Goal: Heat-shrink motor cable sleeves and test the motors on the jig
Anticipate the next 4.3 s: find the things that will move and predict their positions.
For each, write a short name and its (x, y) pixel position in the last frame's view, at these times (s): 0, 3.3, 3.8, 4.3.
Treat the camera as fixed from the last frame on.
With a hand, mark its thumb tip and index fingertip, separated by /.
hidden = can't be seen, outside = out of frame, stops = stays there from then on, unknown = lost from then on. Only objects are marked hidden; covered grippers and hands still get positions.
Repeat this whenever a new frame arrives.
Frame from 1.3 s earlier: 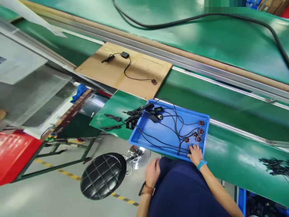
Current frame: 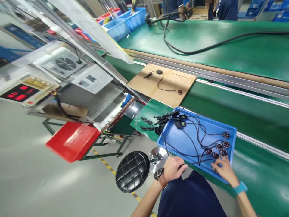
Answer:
motor with black cable and control box: (199, 163) (57, 129) (86, 139) (77, 135)
right hand: (213, 163)/(215, 169) (101, 102)/(104, 103) (96, 119)/(97, 119) (94, 120)/(98, 124)

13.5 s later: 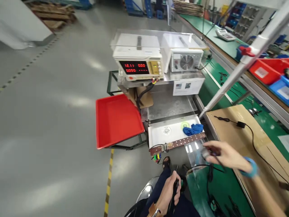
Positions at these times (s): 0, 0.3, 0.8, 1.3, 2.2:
motor with black cable and control box: (194, 169) (168, 154) (174, 148) (173, 147) (171, 145)
left hand: (177, 170)/(180, 182) (162, 160)/(167, 164) (163, 151)/(166, 159) (164, 150)/(167, 158) (163, 148)/(167, 156)
right hand: (207, 157)/(205, 147) (169, 132)/(168, 128) (167, 132)/(166, 130) stops

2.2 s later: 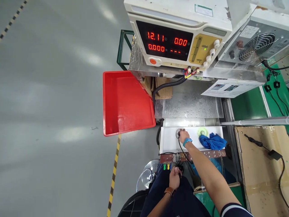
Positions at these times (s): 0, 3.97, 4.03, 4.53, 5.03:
motor with black cable and control box: (185, 157) (270, 165) stops
left hand: (179, 165)/(180, 173) outside outside outside outside
right hand: (182, 136)/(181, 132) outside outside unknown

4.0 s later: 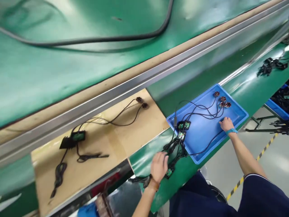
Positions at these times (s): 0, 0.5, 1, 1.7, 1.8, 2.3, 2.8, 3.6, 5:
motor with black cable and control box: (192, 155) (201, 155) outside outside outside outside outside outside outside
left hand: (165, 155)/(165, 153) (174, 173)/(170, 163) outside outside outside outside outside outside unknown

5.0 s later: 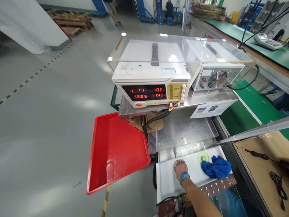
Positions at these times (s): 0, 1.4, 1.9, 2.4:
motor with black cable and control box: (182, 181) hidden hidden outside

